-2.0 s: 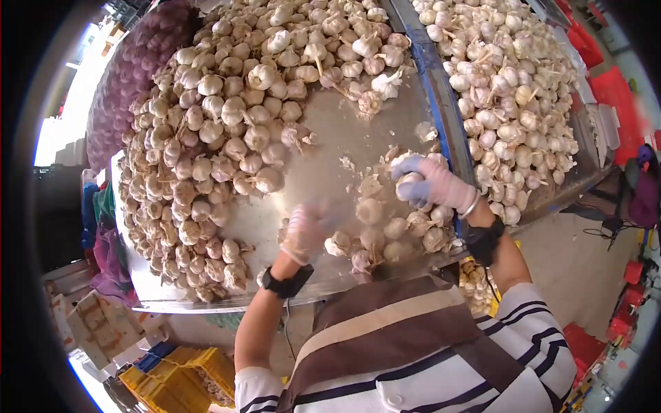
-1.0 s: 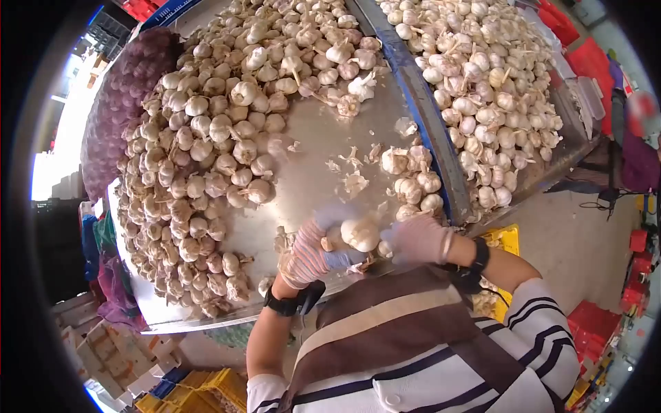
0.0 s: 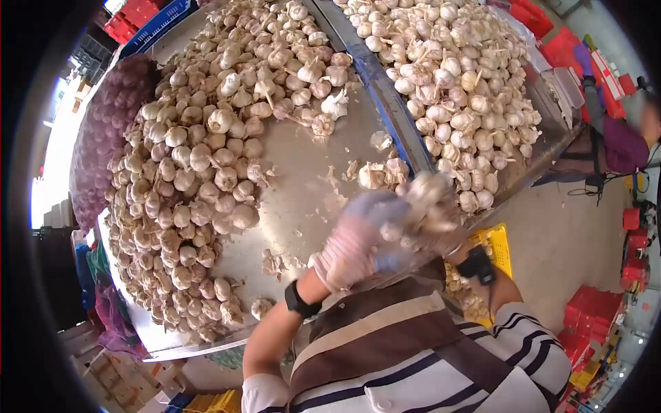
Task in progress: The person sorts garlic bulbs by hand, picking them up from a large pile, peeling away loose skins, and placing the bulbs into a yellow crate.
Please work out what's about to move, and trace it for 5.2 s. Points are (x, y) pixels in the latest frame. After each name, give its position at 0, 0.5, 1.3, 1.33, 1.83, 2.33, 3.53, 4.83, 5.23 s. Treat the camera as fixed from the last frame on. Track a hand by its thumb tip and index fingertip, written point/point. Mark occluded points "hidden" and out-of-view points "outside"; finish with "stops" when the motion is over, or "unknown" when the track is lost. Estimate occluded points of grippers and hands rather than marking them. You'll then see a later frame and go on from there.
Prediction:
large white garlic bulb: hidden hidden (347, 249) (348, 250) (351, 245) (524, 244) hidden hidden hidden
left hand: (406, 254)/(404, 201) (365, 173)/(364, 169) (352, 249)/(349, 231) (349, 245)/(347, 230) (333, 223)/(335, 215) (393, 233)/(395, 210) (353, 230)/(372, 234) (405, 231)/(403, 197) (342, 270)/(357, 253)
right hand: (424, 204)/(411, 191) (383, 218)/(388, 200) (384, 178)/(387, 165) (382, 178)/(386, 164) (396, 205)/(373, 209) (501, 248)/(491, 225) (404, 223)/(411, 212) (413, 229)/(406, 186) (441, 248)/(437, 228)

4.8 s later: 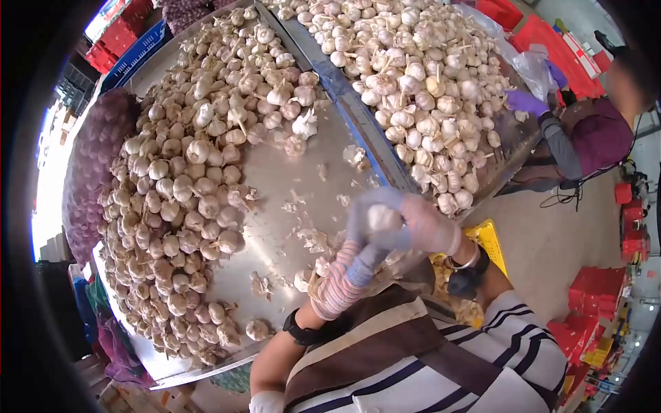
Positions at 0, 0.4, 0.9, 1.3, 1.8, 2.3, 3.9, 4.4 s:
garlic bulb with short stem: hidden hidden hidden (309, 265) (242, 290) (253, 304) (273, 290) (418, 231)
bunch of loose garlic skins: hidden (355, 272) (355, 272) (355, 272) (318, 288) (328, 295) (386, 152) hidden
left hand: (371, 242)/(370, 209) (325, 284)/(339, 267) (325, 253)/(326, 242) (283, 249)/(320, 249) (214, 285)/(238, 271) (224, 300)/(244, 287) (242, 281)/(272, 273) (364, 249)/(365, 231)
right hand: (381, 238)/(371, 198) (419, 254)/(414, 234) (387, 216)/(376, 237) (423, 274)/(412, 254) (316, 291)/(301, 281) (334, 289)/(324, 289) (394, 163)/(387, 152) (417, 256)/(403, 227)

